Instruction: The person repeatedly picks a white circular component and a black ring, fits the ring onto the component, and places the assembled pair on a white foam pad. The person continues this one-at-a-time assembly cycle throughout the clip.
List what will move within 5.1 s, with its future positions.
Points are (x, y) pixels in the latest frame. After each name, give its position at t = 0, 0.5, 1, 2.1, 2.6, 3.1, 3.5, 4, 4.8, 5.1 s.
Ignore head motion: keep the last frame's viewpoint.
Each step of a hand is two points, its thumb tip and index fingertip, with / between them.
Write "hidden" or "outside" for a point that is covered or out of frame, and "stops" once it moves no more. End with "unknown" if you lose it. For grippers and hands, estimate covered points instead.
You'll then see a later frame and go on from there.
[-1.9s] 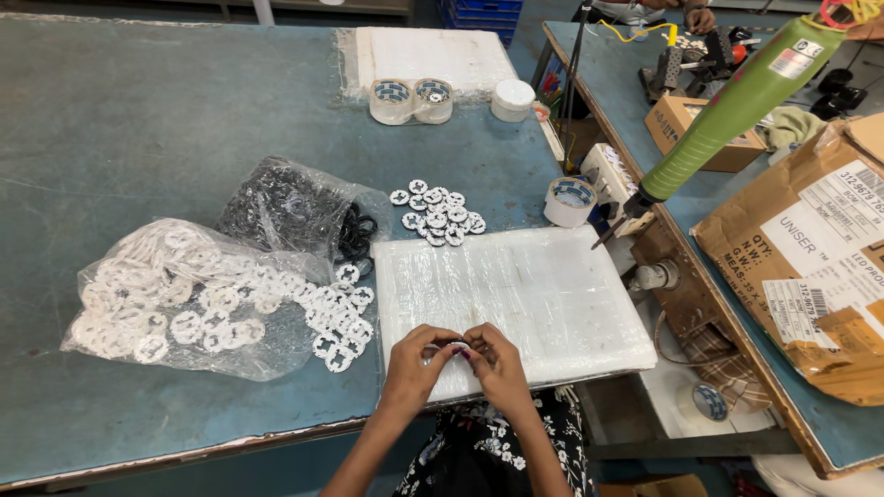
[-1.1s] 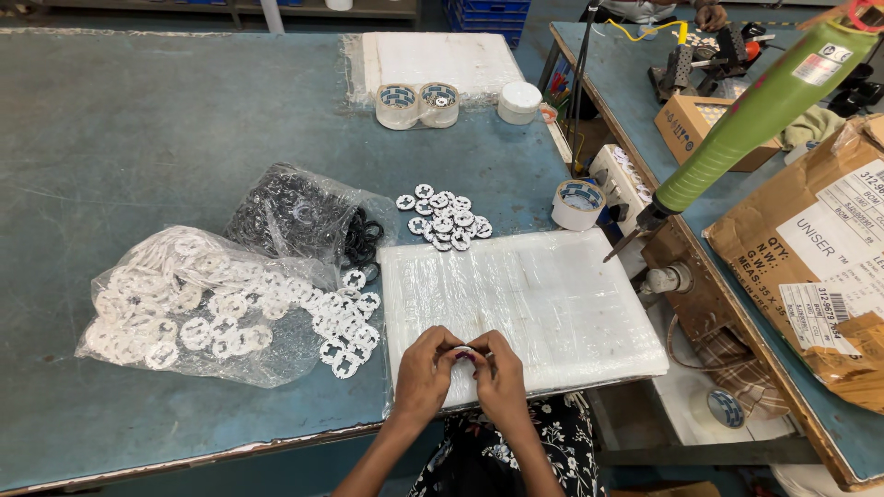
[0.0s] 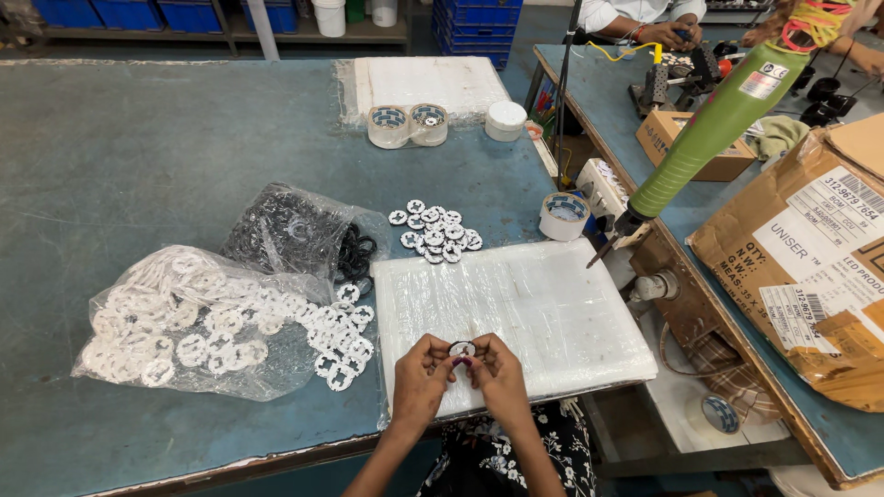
white disc with black ring: (461, 352) (447, 373) (449, 293) hidden hidden hidden hidden hidden hidden hidden
handful of black rings: hidden hidden hidden hidden hidden hidden hidden hidden (381, 310) (430, 351)
left hand: (454, 357)/(453, 353) (447, 367)/(443, 367) (421, 396)/(412, 368) unknown
right hand: (468, 357)/(468, 352) (456, 379)/(452, 368) (442, 284)/(439, 281) unknown

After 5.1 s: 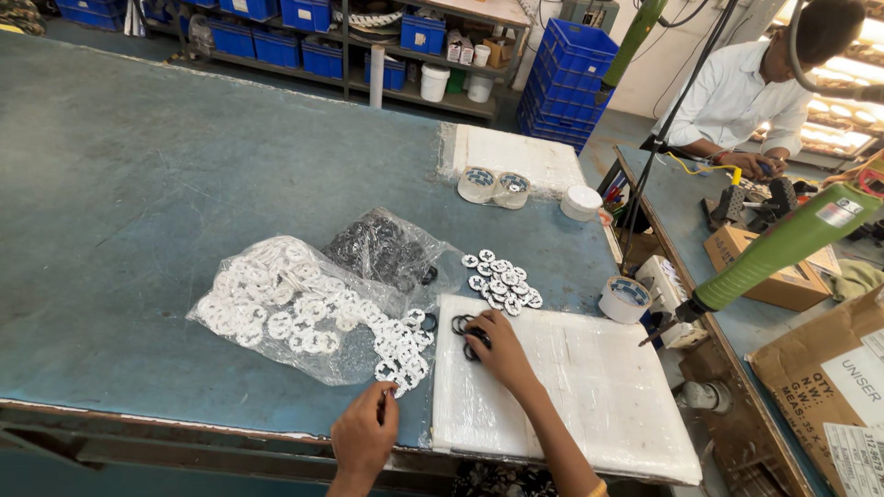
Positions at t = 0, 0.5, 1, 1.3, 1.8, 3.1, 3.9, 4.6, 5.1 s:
handful of black rings: (467, 335) (499, 357) (516, 352) stops
white slotted disc: hidden hidden (418, 374) (521, 393) (573, 386) (579, 385) (550, 375) (556, 374) (549, 384)
black ring: hidden hidden (522, 410) (522, 410) (534, 404) (538, 377) (542, 379) (543, 386) (546, 387)
left hand: (388, 395)/(389, 386) (435, 386)/(419, 367) (437, 360)/(432, 355) (511, 392)/(515, 390) (541, 415)/(527, 389) (527, 364)/(535, 367) (538, 374)/(546, 378) (538, 377)/(544, 375) (538, 373)/(540, 370)
right hand: (467, 338)/(468, 328) (518, 356)/(513, 344) (528, 396)/(523, 383) (539, 400)/(527, 392) (584, 394)/(576, 390) (577, 399)/(585, 374) (554, 388)/(554, 363) (558, 388)/(562, 361) (549, 396)/(556, 374)

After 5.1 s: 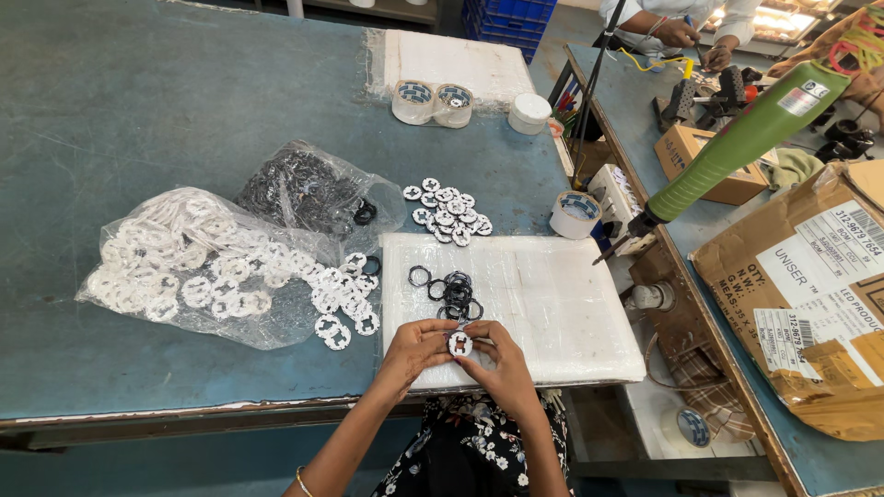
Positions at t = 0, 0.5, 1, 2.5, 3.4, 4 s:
right hand: (457, 358)/(465, 333) (457, 355)/(463, 329) (457, 356)/(463, 331) (466, 339)/(466, 332) stops

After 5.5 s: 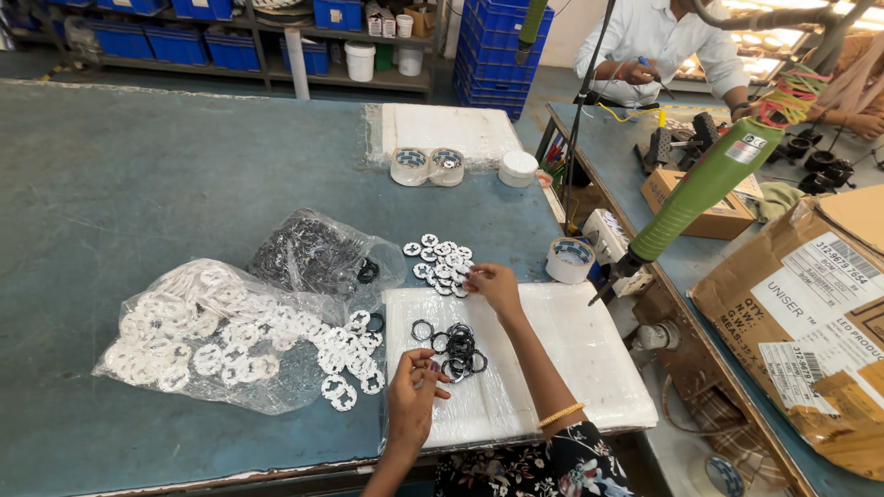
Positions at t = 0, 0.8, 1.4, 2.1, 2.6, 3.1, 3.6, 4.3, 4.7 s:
white slotted disc: (372, 382) (372, 382) (372, 382) (455, 392) (492, 397) (484, 414) (474, 396) (471, 403) (471, 405)
black ring: hidden (424, 376) (310, 420) (382, 404) (424, 400) (424, 402) (459, 399) (470, 402) (472, 403)
left hand: (435, 364)/(436, 355) (427, 370)/(432, 362) (319, 415)/(323, 390) (353, 375)/(395, 369) (398, 372)/(438, 365) (408, 387)/(420, 363) (448, 403)/(455, 376) (455, 398)/(473, 381) (457, 399)/(475, 382)
right hand: (465, 266)/(465, 262) (474, 331)/(473, 327) (365, 386)/(368, 358) (448, 395)/(447, 385) (490, 409)/(490, 378) (476, 426)/(476, 400) (475, 408)/(476, 384) (470, 419)/(474, 385) (469, 418)/(477, 387)

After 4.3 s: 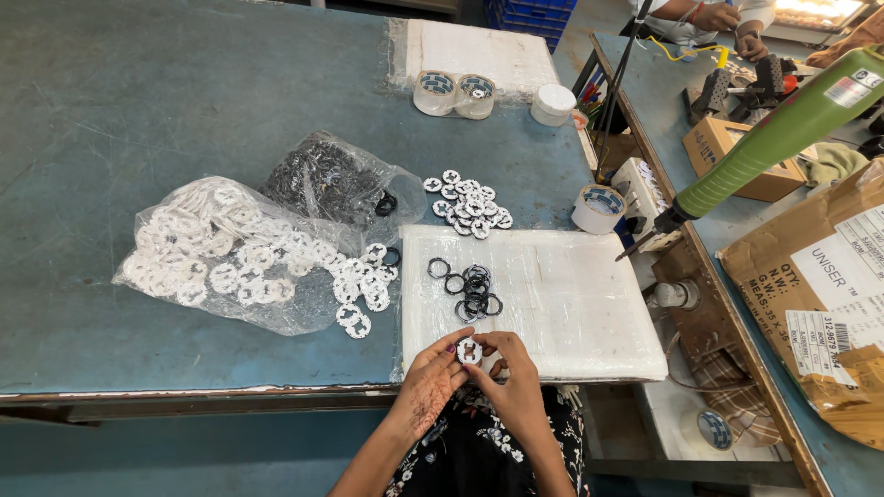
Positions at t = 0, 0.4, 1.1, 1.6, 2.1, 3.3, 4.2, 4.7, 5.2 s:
white slotted disc: (470, 351) (470, 352) (466, 337) (470, 331) (462, 317) hidden hidden hidden hidden
black ring: (467, 352) (468, 353) (466, 339) (469, 330) (463, 316) hidden hidden hidden hidden
white slotted disc: hidden hidden hidden hidden hidden hidden (378, 290) (438, 311) (484, 328)
black ring: hidden hidden hidden hidden hidden (427, 310) (323, 352) (361, 341) (435, 319)
left hand: (452, 347)/(472, 332) (454, 348)/(474, 333) (467, 336)/(478, 323) (465, 330)/(468, 321) (457, 314)/(460, 305) (436, 310)/(429, 285) (321, 345)/(328, 326) (351, 329)/(368, 314) (424, 300)/(443, 294)
right hand: (465, 368)/(472, 337) (464, 367)/(475, 339) (477, 348)/(473, 340) (481, 337)/(478, 327) (473, 321)/(471, 314) (454, 302)/(453, 273) (371, 303)/(384, 280) (445, 309)/(445, 301) (490, 343)/(498, 316)

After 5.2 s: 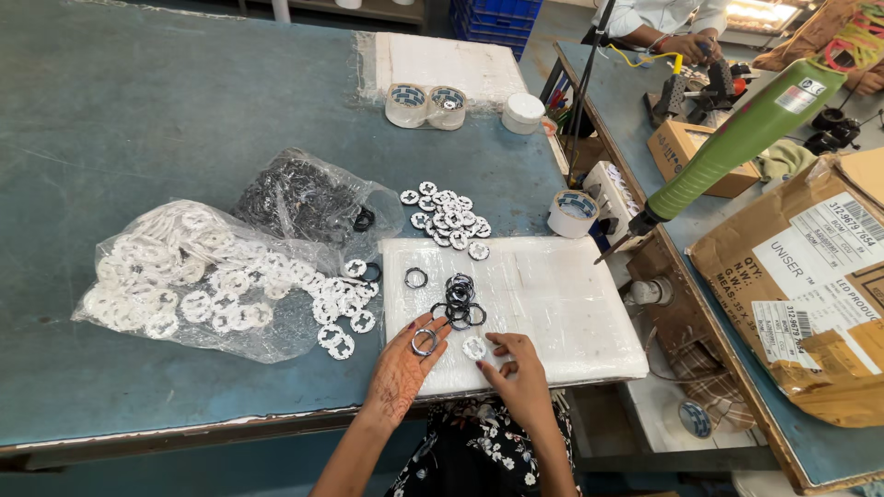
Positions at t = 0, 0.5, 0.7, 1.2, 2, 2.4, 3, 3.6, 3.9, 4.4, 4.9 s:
white slotted disc: (474, 348) (475, 344) (470, 350) (447, 341) (443, 357) (440, 358) (440, 358) (437, 352) (451, 346) (452, 346) (467, 338)
black ring: (424, 342) (429, 338) (430, 342) (436, 336) (433, 357) (437, 360) (439, 360) (437, 352) (451, 346) (452, 343) (466, 336)
left hand: (412, 325)/(431, 316) (412, 320)/(440, 314) (412, 322)/(441, 315) (423, 335)/(439, 312) (423, 336)/(446, 328) (427, 343)/(446, 330) (443, 356)/(453, 332) (440, 357)/(447, 323) (443, 348)/(444, 336) (444, 343)/(446, 338) (460, 340)/(458, 331)
right hand: (481, 363)/(487, 335) (474, 357)/(481, 334) (466, 364)/(473, 344) (451, 354)/(451, 337) (445, 374)/(450, 343) (440, 377)/(443, 344) (442, 377)/(442, 348) (448, 349)/(444, 339) (457, 345)/(456, 337) (460, 346)/(458, 339) (474, 337)/(474, 332)

